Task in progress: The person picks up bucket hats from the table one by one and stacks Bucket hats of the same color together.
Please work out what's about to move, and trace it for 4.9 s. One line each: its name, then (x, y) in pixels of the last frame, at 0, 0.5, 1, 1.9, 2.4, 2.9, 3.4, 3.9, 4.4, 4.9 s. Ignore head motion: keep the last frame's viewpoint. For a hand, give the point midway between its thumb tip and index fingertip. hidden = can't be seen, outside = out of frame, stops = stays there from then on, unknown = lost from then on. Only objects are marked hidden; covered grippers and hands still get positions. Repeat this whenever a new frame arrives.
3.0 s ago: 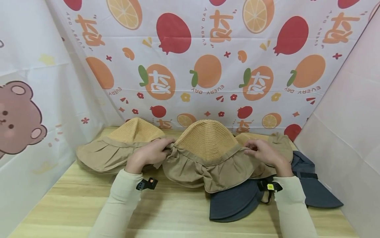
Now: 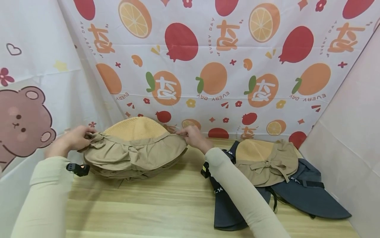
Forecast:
tan bucket hat with straw crown: (137, 143) (138, 145) (138, 146) (141, 146) (140, 147) (141, 146) stops
right hand: (170, 135) (168, 139) (166, 141) (146, 151) (147, 151) (149, 149) (196, 141) (248, 146) (256, 147) (256, 148)

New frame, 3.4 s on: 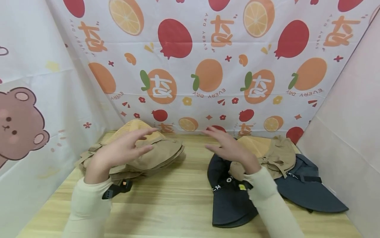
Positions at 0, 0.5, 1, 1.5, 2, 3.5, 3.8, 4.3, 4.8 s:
tan bucket hat with straw crown and bow: (267, 153) (267, 153) (267, 153) (267, 153) (267, 156) (262, 151) (260, 153) (251, 161) (234, 165)
left hand: (147, 139) (183, 152) (205, 159) (218, 157) (224, 161) (222, 149) (218, 150) (206, 157) (189, 158)
right hand: (193, 140) (244, 144) (253, 144) (253, 145) (254, 144) (246, 155) (249, 153) (249, 142) (245, 154)

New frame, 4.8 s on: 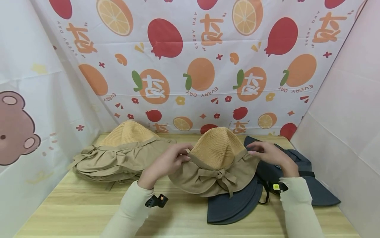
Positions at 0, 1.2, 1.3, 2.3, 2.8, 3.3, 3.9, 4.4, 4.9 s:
tan bucket hat with straw crown and bow: (217, 161) (206, 162) (206, 161) (202, 158) (202, 156) (200, 158) (199, 158) (194, 157) (182, 153)
left hand: (182, 157) (166, 157) (165, 157) (155, 161) (155, 156) (154, 156) (154, 156) (149, 154) (134, 150)
right hand: (239, 152) (230, 157) (230, 156) (227, 152) (227, 152) (226, 152) (225, 151) (222, 150) (211, 144)

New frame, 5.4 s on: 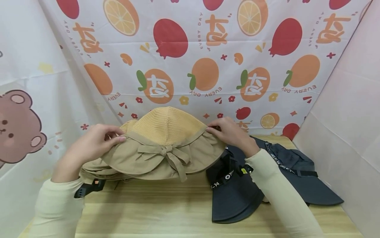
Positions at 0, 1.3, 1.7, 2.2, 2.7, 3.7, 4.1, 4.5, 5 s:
tan bucket hat with straw crown and bow: (164, 143) (128, 134) (125, 134) (127, 139) (129, 144) (132, 146) (132, 146) (132, 145) (135, 145)
left hand: (114, 139) (76, 125) (73, 126) (75, 131) (77, 139) (83, 148) (84, 150) unknown
right hand: (196, 131) (161, 122) (157, 122) (156, 127) (156, 132) (156, 136) (156, 137) (151, 136) (138, 147)

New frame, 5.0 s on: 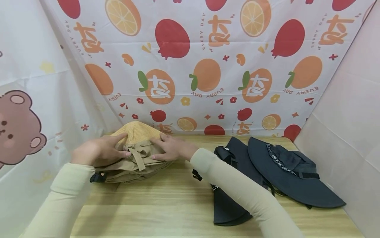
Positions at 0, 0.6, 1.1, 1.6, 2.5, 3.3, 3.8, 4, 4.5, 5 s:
dark navy bucket hat with chin cord: (238, 171) (238, 171) (238, 171) (238, 171) (237, 185) (215, 178) (208, 183) stops
left hand: (118, 143) (116, 146) (117, 146) (159, 155) (209, 196) (181, 177) (168, 174) (168, 176) (170, 172) (172, 171)

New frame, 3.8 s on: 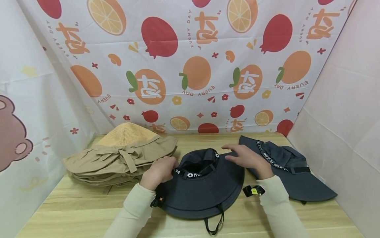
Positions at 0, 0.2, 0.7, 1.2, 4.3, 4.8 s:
dark blue-gray bucket hat with lettered band: (287, 167) (287, 167) (287, 167) (287, 167) hidden (289, 152)
left hand: (160, 175) (160, 177) (162, 173) (164, 171) (172, 173) (171, 171)
right hand: (214, 153) (213, 157) (215, 166) (218, 170) unknown

